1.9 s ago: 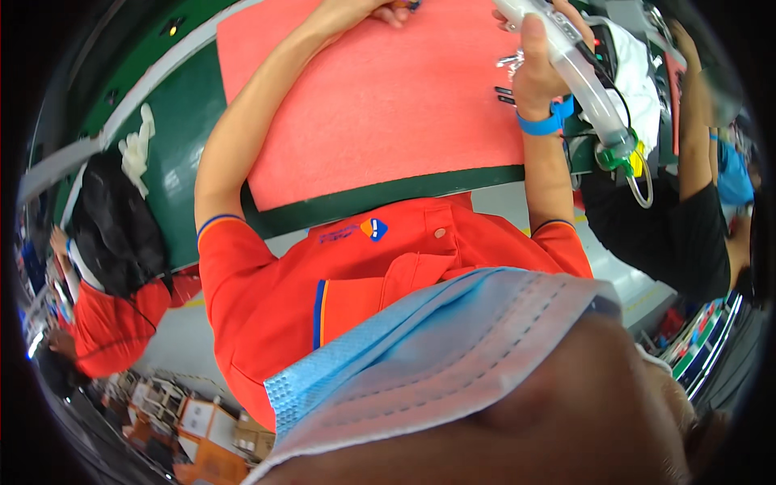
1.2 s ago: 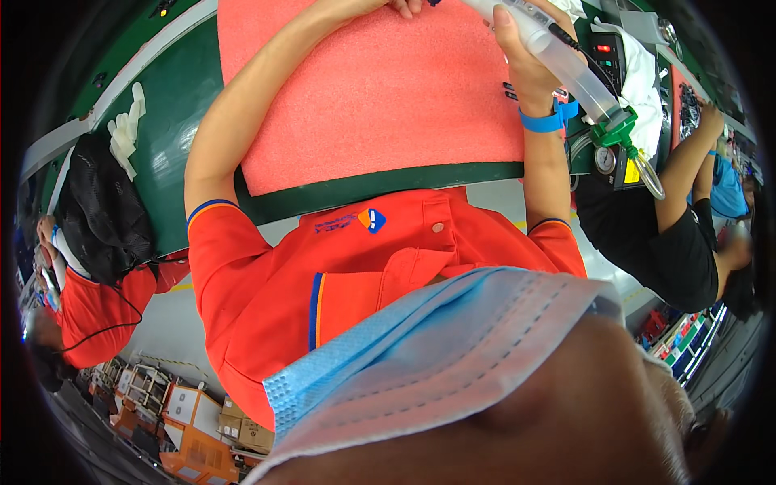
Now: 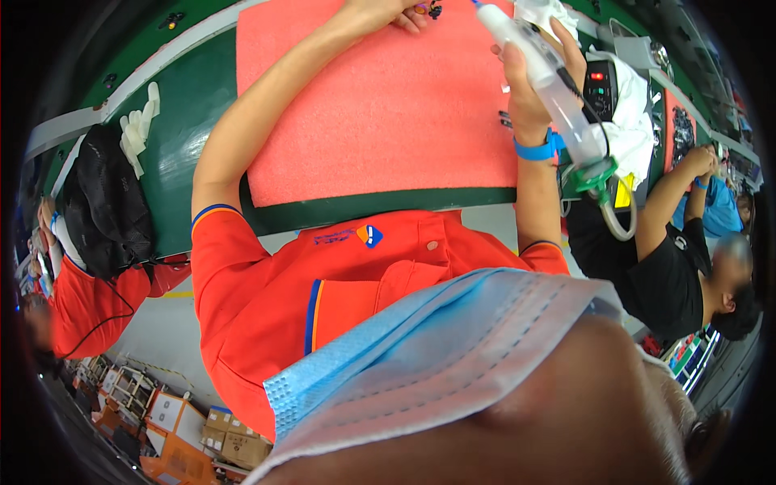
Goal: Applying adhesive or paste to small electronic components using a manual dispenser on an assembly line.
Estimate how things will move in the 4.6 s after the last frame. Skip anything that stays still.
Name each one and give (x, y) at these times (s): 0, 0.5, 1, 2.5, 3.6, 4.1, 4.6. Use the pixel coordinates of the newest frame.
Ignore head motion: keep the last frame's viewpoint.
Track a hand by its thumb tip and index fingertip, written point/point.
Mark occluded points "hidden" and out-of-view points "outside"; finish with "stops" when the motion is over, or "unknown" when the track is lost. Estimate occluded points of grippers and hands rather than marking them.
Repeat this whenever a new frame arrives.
syringe glue dispenser with blue tip: (543, 80) (550, 69) (550, 65) (580, 91) (542, 80) (540, 72) (552, 71)
small black earbud assembly: (433, 11) hidden hidden hidden outside stops
left hand: outside/(426, 5) outside outside (417, 384)/(488, 356) unknown
right hand: (499, 47)/(538, 20) (510, 31)/(551, 13) (509, 28)/(543, 10) (522, 68)/(548, 49) (506, 52)/(528, 32) (490, 36)/(514, 19) (512, 37)/(539, 20)

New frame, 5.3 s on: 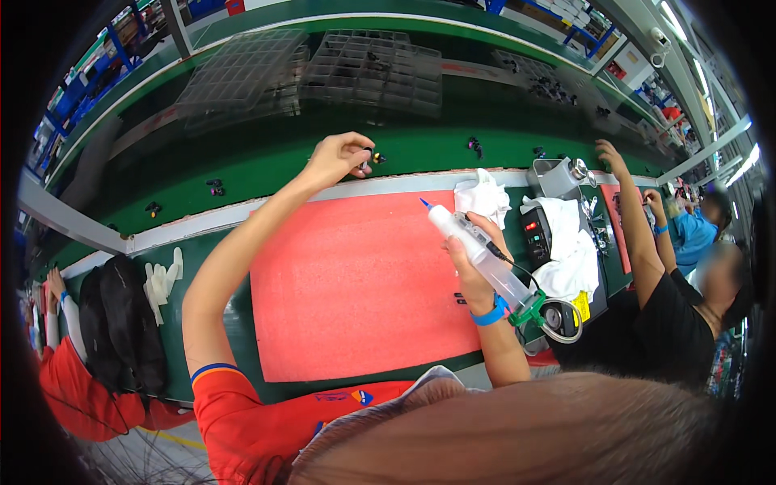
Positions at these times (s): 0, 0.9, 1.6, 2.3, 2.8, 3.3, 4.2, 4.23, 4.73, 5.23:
syringe glue dispenser with blue tip: (480, 256) (477, 272) (455, 271) (447, 265) (475, 271) (459, 273) (456, 272) (456, 272) (460, 270) (476, 271)
small black earbud assembly: (371, 159) (388, 233) (402, 258) (401, 257) (392, 234) stops
left hand: (366, 160)/(368, 156) (381, 240)/(385, 245) (395, 266)/(396, 268) (396, 262)/(396, 263) (381, 242)/(384, 238) (385, 243)/(387, 239) (384, 244)/(388, 240) (383, 243)/(387, 240) (384, 244)/(387, 240) (382, 237)/(388, 236)
right hand: (444, 239)/(463, 212) (437, 267)/(460, 231) (419, 274)/(432, 232) (405, 263)/(420, 220) (435, 262)/(452, 230) (417, 263)/(434, 235) (416, 262)/(429, 237) (416, 262)/(429, 237) (416, 260)/(433, 235) (441, 267)/(469, 232)

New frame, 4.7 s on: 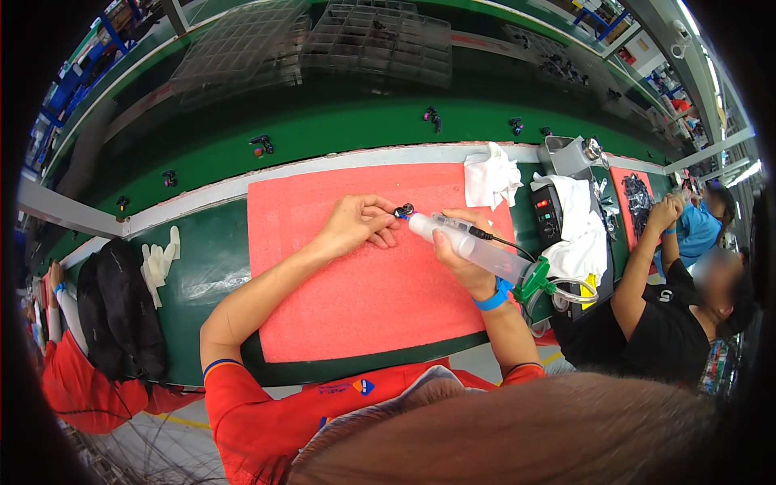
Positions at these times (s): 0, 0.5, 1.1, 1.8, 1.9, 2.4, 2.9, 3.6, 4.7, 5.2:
syringe glue dispenser with blue tip: (470, 246) (487, 248) (475, 255) (470, 256) (470, 255) (468, 253) (477, 251) (476, 244) (474, 253) (467, 248)
small black earbud assembly: (404, 211) (400, 211) (396, 220) (396, 222) (395, 222) (394, 223) (357, 133) (300, 135) stops
small black earbud assembly: (432, 119) (432, 119) (432, 119) (432, 119) (432, 119) (432, 119) (432, 119) hidden (407, 219) (410, 221)
left hand: (390, 216)/(394, 212) (389, 209)/(394, 208) (387, 208)/(394, 208) (388, 210)/(396, 210) (388, 211)/(396, 210) (389, 210)/(396, 209) (350, 123)/(350, 121) (384, 129)/(388, 126) (389, 207)/(386, 206) (390, 209)/(388, 207)
right hand: (425, 234)/(443, 208) (451, 242)/(481, 206) (436, 243)/(452, 215) (428, 241)/(442, 214) (429, 241)/(442, 214) (428, 242)/(442, 215) (441, 240)/(474, 203) (438, 230)/(464, 198) (431, 241)/(449, 212) (424, 236)/(442, 210)

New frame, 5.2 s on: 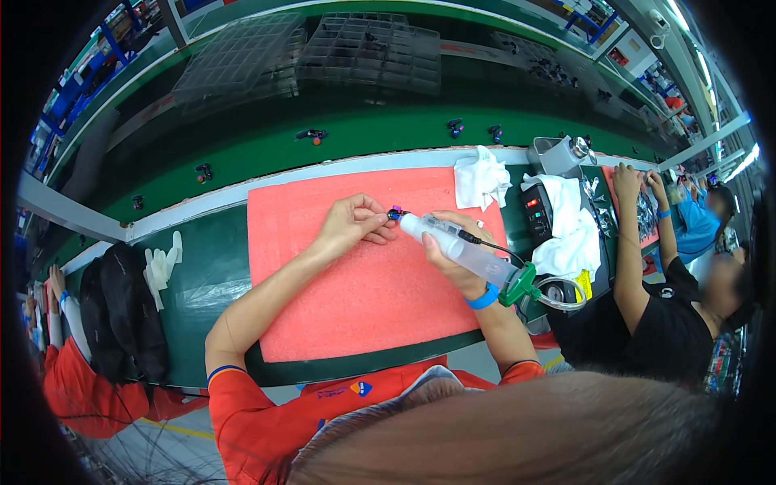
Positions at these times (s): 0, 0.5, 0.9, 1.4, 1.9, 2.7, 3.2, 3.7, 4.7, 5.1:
syringe glue dispenser with blue tip: (458, 247) (457, 248) (457, 248) (460, 246) (457, 246) (482, 251) (465, 257) (466, 255) (467, 250) (464, 248)
small black earbud assembly: (395, 215) (394, 215) (394, 215) (393, 215) (388, 216) (380, 218) (379, 221) (378, 224) (363, 174) (358, 142)
right hand: (416, 237)/(433, 211) (416, 236)/(432, 210) (415, 237)/(432, 212) (418, 235)/(433, 212) (416, 235)/(432, 210) (442, 249)/(481, 205) (424, 244)/(440, 215) unknown

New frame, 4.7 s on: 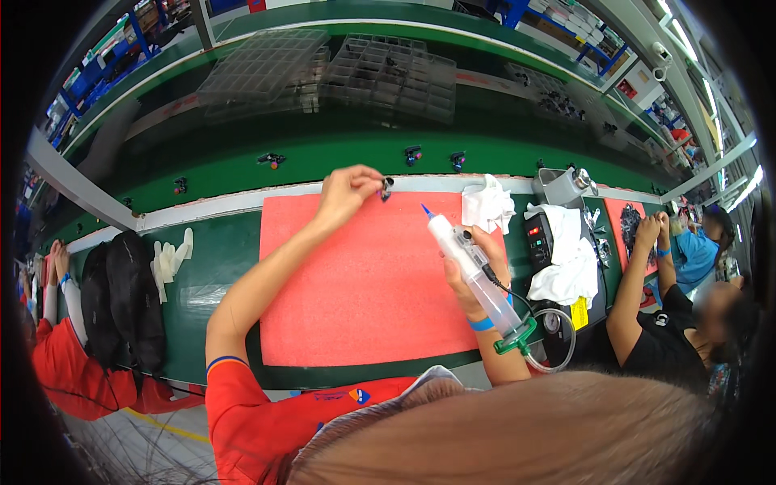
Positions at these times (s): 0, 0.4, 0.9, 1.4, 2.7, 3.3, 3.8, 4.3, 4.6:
small black earbud assembly: (387, 188) (378, 160) (320, 162) stops
small black earbud assembly: (412, 155) (412, 155) (409, 184) (405, 216) (404, 232) stops
left hand: (377, 184)/(379, 179) (361, 151)/(362, 145) (396, 147)/(399, 144) (389, 214)/(386, 215) (390, 232)/(391, 229) stops
right hand: (437, 261)/(464, 229) (434, 256)/(464, 225) (433, 248)/(465, 217) (439, 249)/(461, 220) (425, 257)/(440, 233) (421, 257)/(437, 234) (422, 257)/(439, 234) (424, 256)/(438, 235) (428, 259)/(447, 235)

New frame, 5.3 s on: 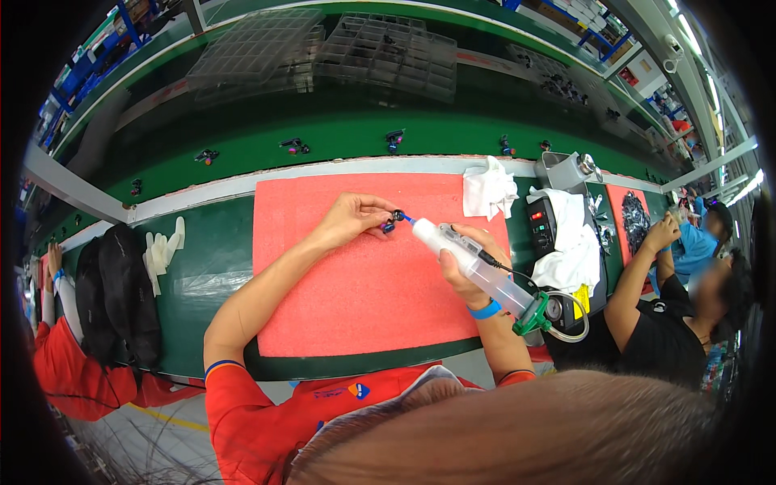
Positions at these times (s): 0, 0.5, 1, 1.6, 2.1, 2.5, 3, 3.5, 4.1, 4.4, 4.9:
small black earbud assembly: (393, 219) (394, 223) (394, 225) (398, 220) (410, 143) (391, 137) stops
small black earbud assembly: (394, 141) (394, 141) (394, 141) (394, 141) (388, 150) (384, 157) (379, 164) (408, 207) (408, 204) (409, 213) (399, 203)
left hand: (387, 213)/(396, 210) (389, 215)/(398, 212) (390, 217)/(399, 213) (389, 212)/(396, 209) (399, 136)/(399, 130) (369, 130)/(367, 126) (357, 152)/(355, 153) (386, 208)/(385, 208) (381, 209)/(394, 207) (377, 217)/(402, 215) (379, 208)/(391, 184)
right hand: (432, 251)/(453, 222) (425, 247)/(442, 220) (425, 245)/(443, 220) (425, 246)/(443, 218) (434, 249)/(470, 214) (434, 248)/(464, 213) (433, 247)/(462, 215) (429, 245)/(450, 214) (433, 245)/(454, 215) stops

